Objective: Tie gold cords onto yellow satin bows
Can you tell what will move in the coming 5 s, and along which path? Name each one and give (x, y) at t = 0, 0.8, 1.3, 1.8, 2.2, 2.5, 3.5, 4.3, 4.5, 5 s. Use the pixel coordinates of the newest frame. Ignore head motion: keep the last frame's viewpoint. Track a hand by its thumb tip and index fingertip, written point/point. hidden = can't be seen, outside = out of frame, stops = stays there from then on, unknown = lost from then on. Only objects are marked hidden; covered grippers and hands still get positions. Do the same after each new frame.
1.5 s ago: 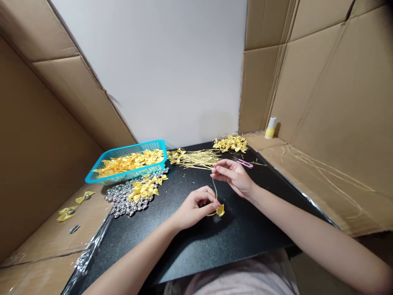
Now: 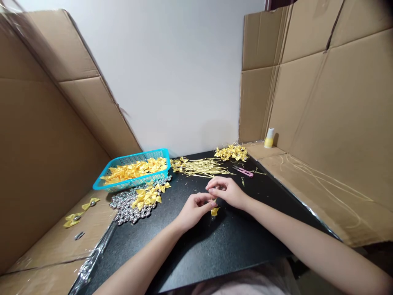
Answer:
yellow satin bow: (215, 211) (204, 205) (206, 205) (205, 204) (206, 204) (204, 204) (205, 202) stops
thin gold cord: (214, 201) (202, 192) (203, 193) (203, 192) (204, 191) (207, 191) stops
left hand: (219, 203)/(219, 202) (205, 187)/(209, 186) (205, 187)/(208, 187) (205, 188)/(208, 186) (207, 188)/(210, 187) (206, 188)/(209, 187) (210, 192)/(205, 191) (211, 195)/(209, 199) (210, 196)/(209, 201) (209, 194)/(207, 198)

